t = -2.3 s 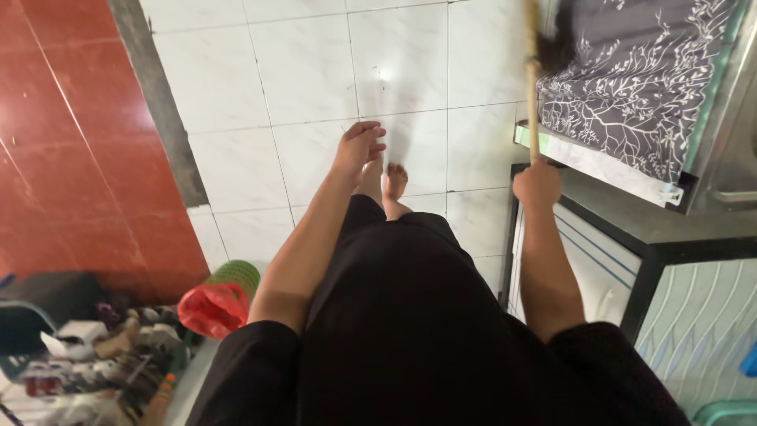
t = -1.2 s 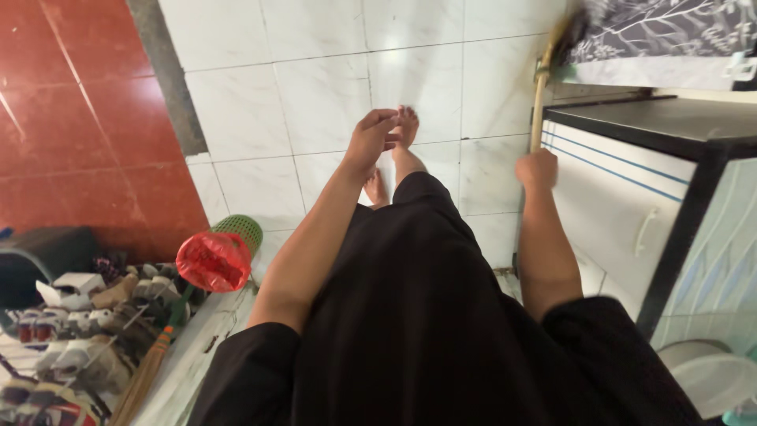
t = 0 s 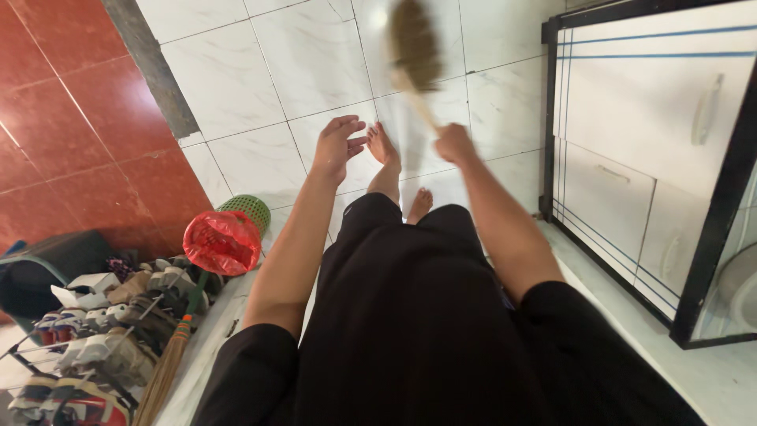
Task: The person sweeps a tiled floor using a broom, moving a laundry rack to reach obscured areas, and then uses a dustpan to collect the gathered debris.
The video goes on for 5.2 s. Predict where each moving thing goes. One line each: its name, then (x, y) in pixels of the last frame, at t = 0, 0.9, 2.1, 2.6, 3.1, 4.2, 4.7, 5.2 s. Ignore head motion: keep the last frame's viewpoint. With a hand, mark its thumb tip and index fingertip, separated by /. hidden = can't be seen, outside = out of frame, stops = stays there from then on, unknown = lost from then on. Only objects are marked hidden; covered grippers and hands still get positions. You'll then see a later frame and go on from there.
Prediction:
grass broom with wooden handle: (406, 85) (493, 179) (353, 210) (498, 235) (336, 212) (375, 150) (280, 78) (354, 58)
left hand: (352, 123)/(356, 118) (451, 252)/(449, 241) (364, 278)/(367, 269) (405, 272)/(409, 263) (348, 264)/(350, 254) (348, 205)/(350, 196) (242, 166)/(250, 156) (212, 114)/(221, 106)
right hand: (441, 143)/(439, 139) (487, 226)/(488, 221) (399, 257)/(399, 248) (486, 320)/(493, 309) (374, 256)/(374, 252) (414, 208)/(419, 204) (394, 160)/(391, 149) (378, 89)/(389, 88)

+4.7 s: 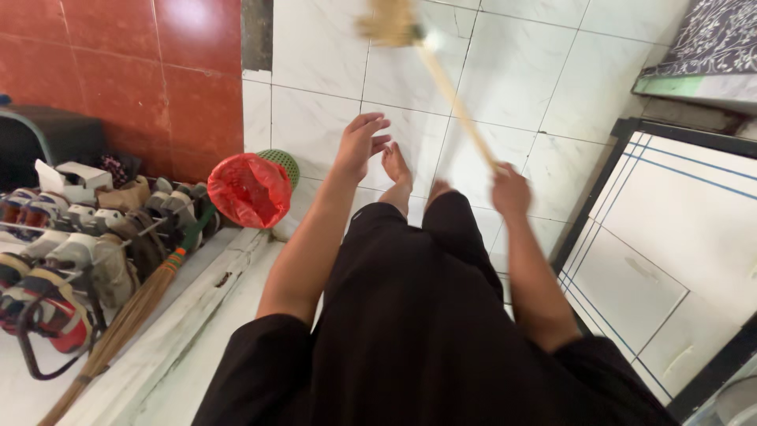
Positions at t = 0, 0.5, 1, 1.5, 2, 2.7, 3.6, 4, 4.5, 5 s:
grass broom with wooden handle: (427, 56) (499, 69) outside (402, 235) (403, 203) (254, 112) (221, 104) (336, 190) (246, 180) (322, 221)
green wastebasket with red bag liner: (253, 187) (253, 187) (253, 187) (253, 187) (253, 187) (253, 187) (270, 180) (249, 240) (278, 287) (289, 295)
left hand: (378, 121)/(382, 115) (385, 59)/(389, 55) (319, 119)/(321, 114) (411, 241)/(408, 234) (443, 253)/(441, 245) (337, 198)/(337, 195) (292, 176)/(295, 178) (278, 238)/(280, 240) (329, 270)/(335, 270) (334, 274)/(341, 273)
right hand: (496, 177)/(496, 165) (509, 107)/(516, 110) (376, 16)/(371, 1) (451, 141)/(433, 148) (442, 137)/(435, 144) (367, 92)/(353, 73) (314, 106)/(304, 89) (351, 104)/(340, 115) (296, 143)/(301, 141) (334, 162)/(332, 163)

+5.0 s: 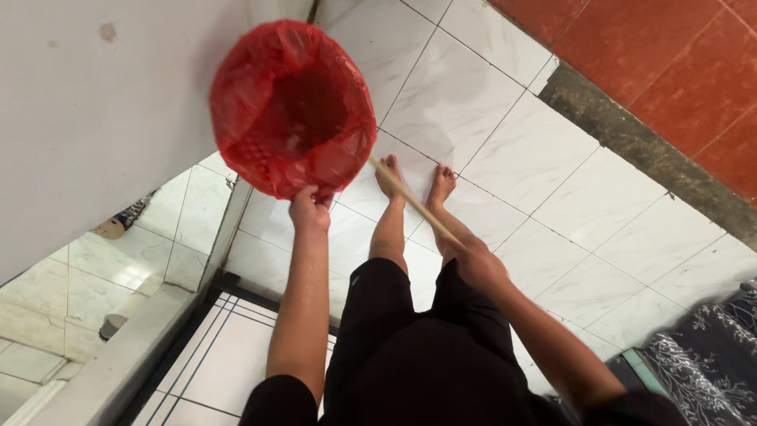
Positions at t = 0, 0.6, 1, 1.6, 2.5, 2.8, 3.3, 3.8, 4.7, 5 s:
grass broom with wooden handle: (384, 173) (582, 51) (509, 46) (558, 184) (407, 286) (571, 137) (518, 108) outside outside outside
green wastebasket with red bag liner: (295, 110) (350, 48) (365, 40) (373, 27) stops
left hand: (314, 185)/(306, 177) (347, 102)/(338, 95) (361, 85)/(357, 82) (440, 200)/(433, 185) (441, 265)/(442, 251) (488, 181)/(484, 169) (553, 93)/(545, 85) (609, 56)/(593, 48) outside outside
right hand: (462, 254)/(454, 235) (540, 185)/(556, 159) (473, 199)/(488, 183) (474, 324)/(488, 318) (371, 305)/(369, 305) (481, 204)/(481, 200) (518, 236)/(514, 215) (676, 145)/(693, 123) outside outside

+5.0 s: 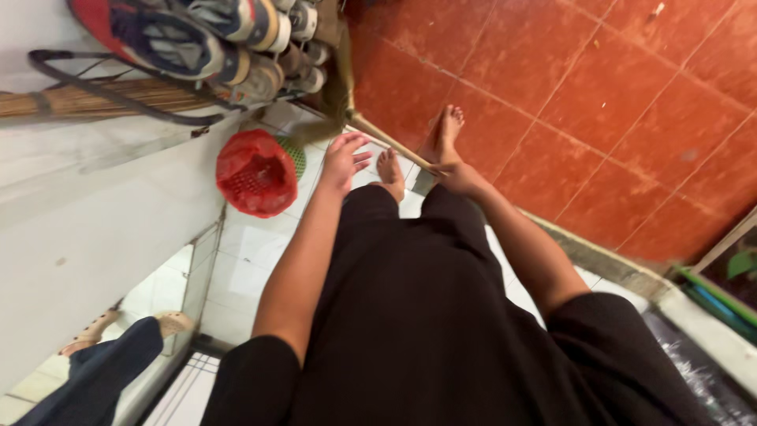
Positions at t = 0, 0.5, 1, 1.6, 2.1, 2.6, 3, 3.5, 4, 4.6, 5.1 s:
grass broom with wooden handle: (360, 123) outside (463, 39) outside (678, 23) (511, 176) (648, 6) (617, 172) (690, 71) (651, 172) (749, 3)
left hand: (360, 139)/(361, 134) (407, 99)/(407, 95) (444, 74)/(442, 70) (464, 41)/(457, 36) outside outside outside (646, 56)/(639, 58) outside outside outside
right hand: (442, 179)/(432, 168) (585, 72)/(588, 65) (524, 151)/(520, 132) (623, 66)/(624, 70) (584, 162)/(590, 163) (450, 195)/(448, 198) (554, 67)/(549, 64) (500, 219)/(507, 224) (619, 97)/(610, 99) (570, 191)/(567, 198) (639, 90)/(628, 96)

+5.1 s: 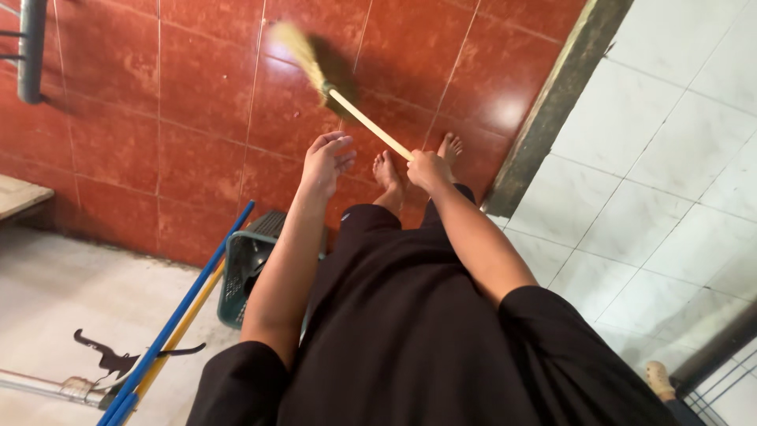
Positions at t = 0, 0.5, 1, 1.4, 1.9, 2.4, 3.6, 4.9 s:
grass broom with wooden handle: (336, 96) (597, 23) (405, 4) outside outside outside outside outside
left hand: (343, 137)/(343, 131) (445, 62)/(444, 57) (455, 61)/(451, 58) outside outside outside outside outside
right hand: (410, 163)/(415, 160) (633, 151)/(639, 139) (479, 78)/(474, 79) (626, 36)/(625, 14) outside outside (565, 36)/(560, 33) outside

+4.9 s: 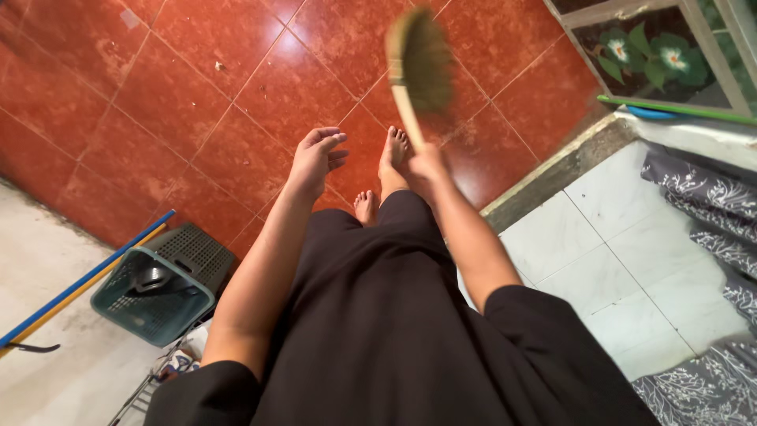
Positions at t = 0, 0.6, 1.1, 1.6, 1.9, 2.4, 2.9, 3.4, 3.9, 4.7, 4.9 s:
grass broom with wooden handle: (400, 90) (486, 57) (529, 50) (258, 4) (230, 26) (252, 222) (344, 286) (219, 119) outside outside (149, 16)
left hand: (336, 137)/(338, 130) (426, 77)/(429, 73) (424, 33)/(428, 35) (270, 31)/(275, 29) (273, 117)/(276, 112) (292, 246)/(292, 237) (327, 293)/(326, 285) (295, 242)/(298, 234) (234, 173)/(239, 166) (217, 198)/(221, 191) (217, 223)/(220, 216)
right hand: (417, 160)/(416, 153) (525, 211)/(528, 196) (492, 105)/(496, 108) (329, 50)/(331, 50) (334, 90)/(332, 84) (345, 172)/(337, 165) (370, 231)/(371, 232) (264, 79)/(263, 70) (254, 13)/outside outside (253, 38)/(251, 15)

